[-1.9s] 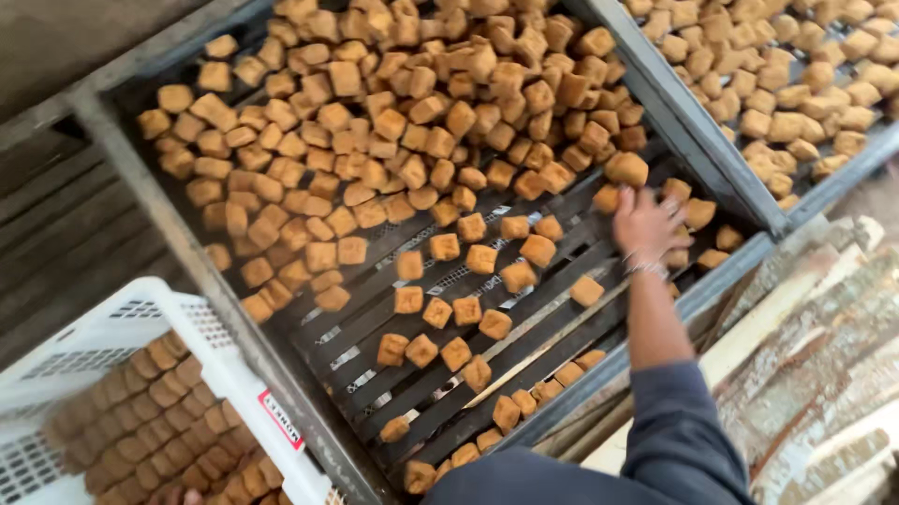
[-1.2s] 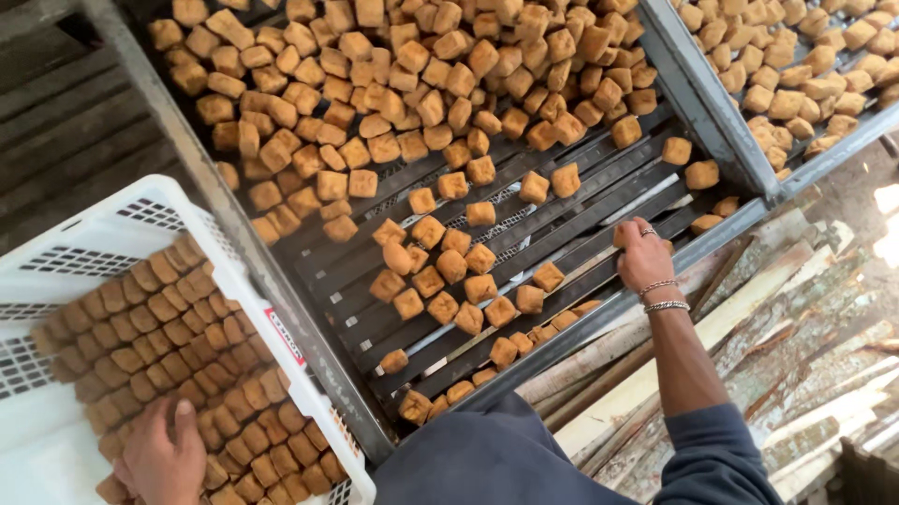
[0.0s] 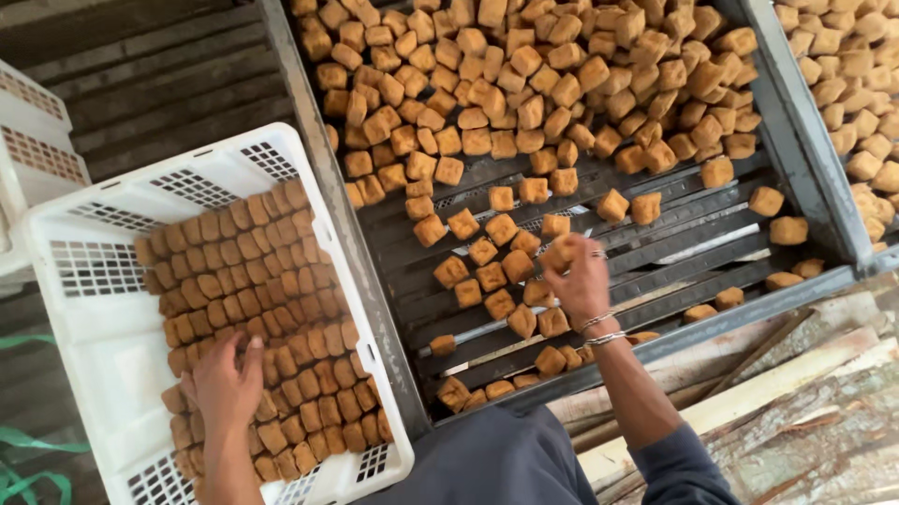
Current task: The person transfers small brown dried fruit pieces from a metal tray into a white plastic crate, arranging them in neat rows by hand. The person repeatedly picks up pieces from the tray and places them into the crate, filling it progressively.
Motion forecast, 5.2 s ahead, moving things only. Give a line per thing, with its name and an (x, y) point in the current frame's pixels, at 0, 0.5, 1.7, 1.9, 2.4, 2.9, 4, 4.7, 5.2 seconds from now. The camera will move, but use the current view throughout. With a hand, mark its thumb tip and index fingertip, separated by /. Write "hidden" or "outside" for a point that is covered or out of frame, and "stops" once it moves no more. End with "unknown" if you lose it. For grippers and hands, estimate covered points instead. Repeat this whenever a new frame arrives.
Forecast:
bunch of fried tofu cubes: (560, 252) (562, 204) (426, 170) (264, 269) (262, 332) hidden hidden hidden hidden
bunch of fried tofu cubes: hidden hidden hidden hidden hidden hidden (557, 299) (522, 327) (529, 321)
left hand: (257, 344)/(241, 339) (255, 348)/(240, 343) (251, 354)/(236, 342) (207, 348)/(204, 332) (239, 333)/(253, 359) (259, 351)/(252, 327) stops
right hand: (547, 267)/(574, 240) (541, 225)/(577, 196) (411, 211)/(437, 150) (300, 302)/(269, 258) (313, 333)/(263, 322) (277, 364)/(251, 332) (554, 310)/(561, 289) (526, 341)/(536, 315) (514, 331)/(538, 307)

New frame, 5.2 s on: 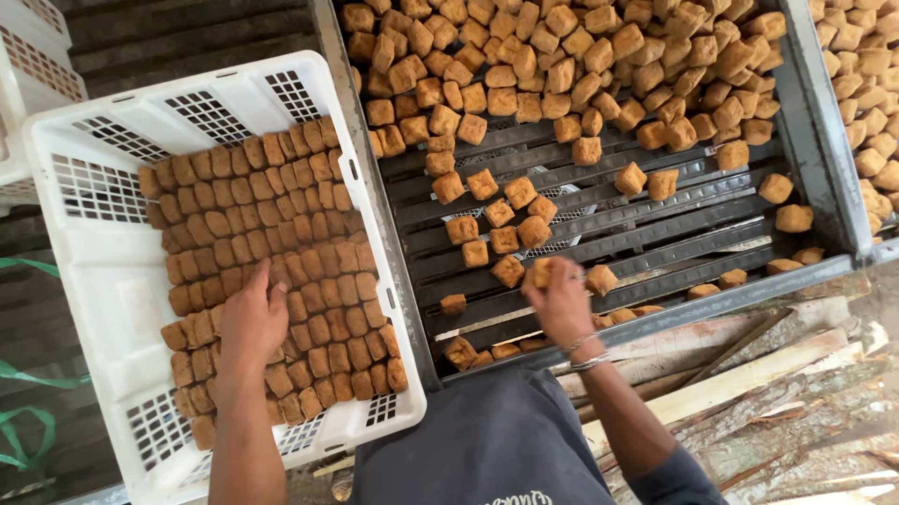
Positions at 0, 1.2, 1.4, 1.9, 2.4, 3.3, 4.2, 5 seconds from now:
bunch of fried tofu cubes: (545, 274) (525, 218) (526, 190) (491, 185) (203, 204) (190, 288) hidden hidden
bunch of fried tofu cubes: hidden hidden hidden hidden hidden hidden (545, 226) (566, 205)
left hand: (283, 282)/(268, 256) (286, 286)/(263, 261) (288, 286)/(266, 261) (286, 292)/(262, 270) (306, 312)/(259, 291) (149, 254)/(174, 280) (216, 271)/(205, 282) (208, 274)/(201, 277)
right hand: (529, 284)/(556, 260) (503, 234)/(538, 200) (501, 221)/(539, 188) (486, 223)/(498, 180) (231, 262)/(210, 197) (216, 295)/(211, 282) (533, 245)/(543, 216) (562, 233)/(575, 207)

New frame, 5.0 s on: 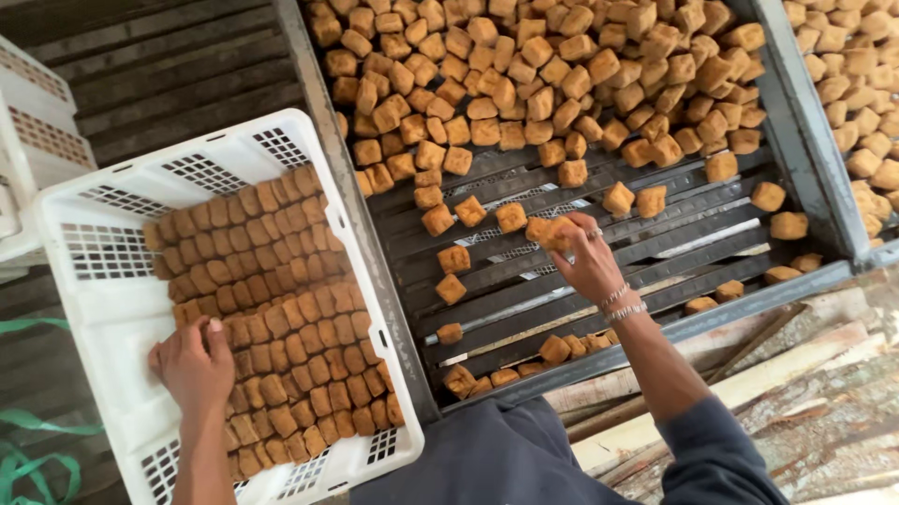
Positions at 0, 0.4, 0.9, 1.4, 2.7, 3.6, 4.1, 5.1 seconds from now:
bunch of fried tofu cubes: (556, 234) (548, 226) (486, 202) (469, 225) (263, 282) hidden hidden hidden
bunch of fried tofu cubes: hidden hidden hidden hidden hidden (650, 197) (676, 190) (645, 177)
left hand: (214, 326)/(208, 327) (213, 328)/(206, 327) (208, 329)/(202, 325) (208, 327)/(201, 323) (232, 292)/(236, 284) (256, 300)/(243, 284) (256, 301)/(241, 291) (255, 305)/(241, 294)
right hand: (554, 262)/(565, 237) (529, 241)/(551, 214) (476, 223)/(499, 190) (449, 248)/(477, 212) (311, 281)/(268, 277) (463, 194)/(461, 187) (664, 197)/(686, 188) (629, 202)/(653, 172)

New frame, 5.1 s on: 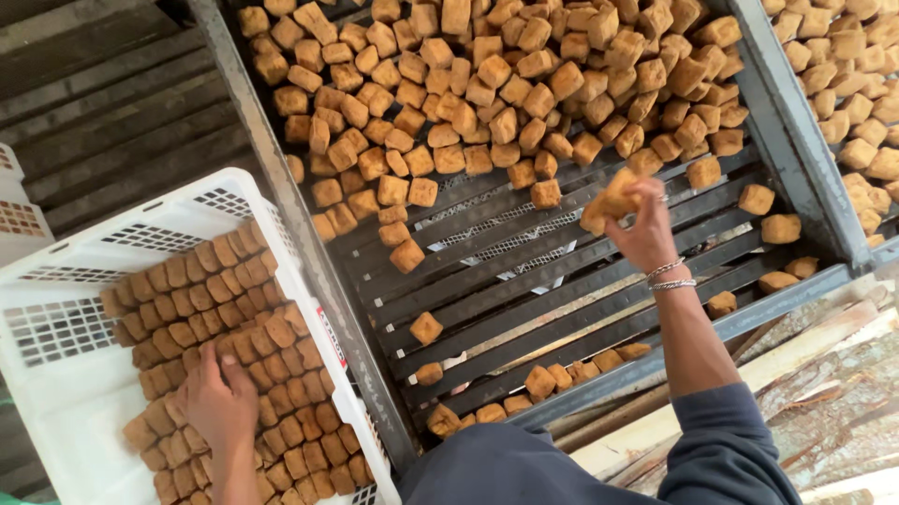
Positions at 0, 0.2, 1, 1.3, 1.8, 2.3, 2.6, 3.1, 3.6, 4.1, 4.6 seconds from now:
bunch of fried tofu cubes: (612, 201) (594, 212) (438, 249) (394, 279) (345, 278) outside (48, 423) (75, 418) hidden hidden hidden
loose cluster of fried tofu cubes: hidden hidden hidden hidden hidden hidden hidden hidden hidden (591, 26) (545, 124)
left hand: (226, 363)/(211, 352) (225, 366)/(210, 353) (217, 369)/(202, 353) (223, 378)/(202, 363) (237, 389)/(214, 375) (238, 406)/(205, 392) (90, 397)/(109, 400) (71, 355)/(120, 385) (146, 365)/(133, 357) (180, 336)/(170, 343) (172, 328)/(163, 335)
right hand: (603, 219)/(623, 189) (583, 236)/(605, 200) (431, 264)/(466, 244) (396, 288)/(403, 266) (366, 271)/(378, 225) (146, 402)/(67, 402) (161, 386)/(166, 373) (142, 383)/(156, 365) (334, 200)/(330, 187) (604, 9)/outside (551, 126)/(562, 101)

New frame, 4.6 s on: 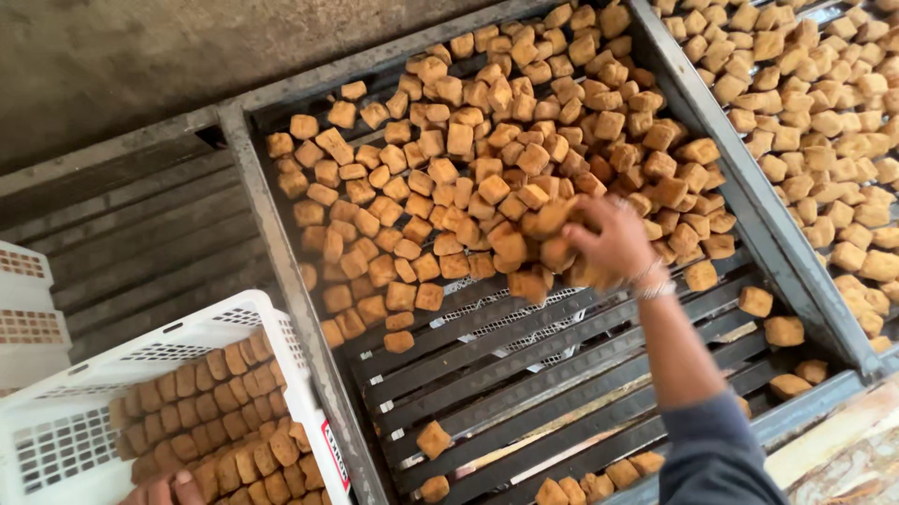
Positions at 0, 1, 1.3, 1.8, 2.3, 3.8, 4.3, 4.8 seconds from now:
loose cluster of fried tofu cubes: (562, 238) (548, 287) (474, 369) stops
bunch of fried tofu cubes: hidden hidden hidden (560, 445) (630, 366) (560, 334) (552, 371) (509, 378)
left hand: (182, 434)/(172, 441) (185, 450)/(177, 460) (176, 473)/(170, 479) (176, 479)/(171, 478) (177, 479)/(171, 478) (169, 492)/(166, 488) (167, 487)/(166, 488) (165, 497)/(155, 495)
right hand: (565, 231)/(573, 205) (573, 271)/(598, 249) (576, 352)/(578, 330) (560, 461)/(564, 446) (610, 377)/(623, 364) (542, 364)/(575, 323) (545, 401)/(567, 377) (487, 422)/(534, 357)

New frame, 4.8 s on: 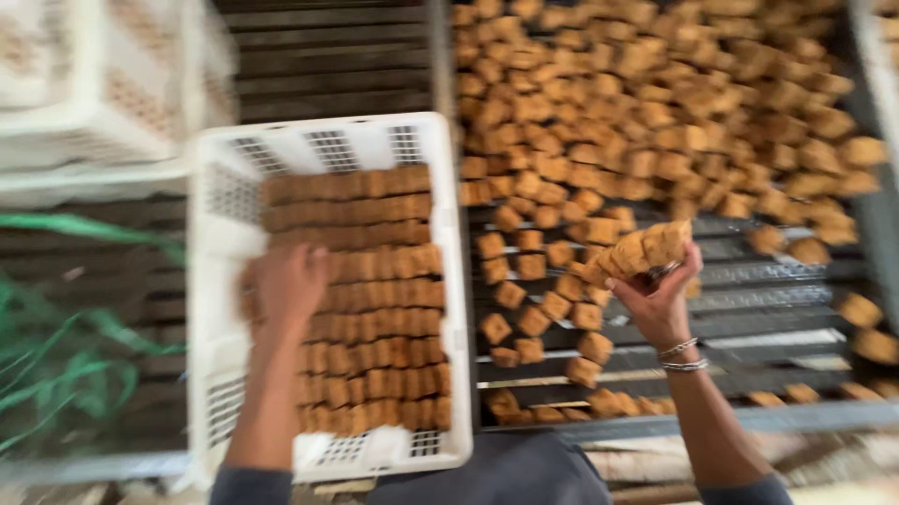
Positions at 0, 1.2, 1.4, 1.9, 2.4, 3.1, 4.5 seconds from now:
bunch of fried tofu cubes: (641, 251) (379, 228) (362, 229) hidden hidden hidden hidden
bunch of fried tofu cubes: hidden hidden hidden (690, 278) (688, 270) (613, 210) (482, 229)
left hand: (320, 253)/(308, 254) (336, 239)/(331, 230) (340, 247)/(335, 228) (345, 242)/(331, 227) (341, 244)/(329, 233) stops
right hand: (604, 283)/(670, 239) (406, 239)/(399, 220) (378, 238)/(392, 229) (425, 247)/(417, 231) (665, 276)/(689, 267) (597, 229)/(624, 210) (478, 250)/(498, 219)

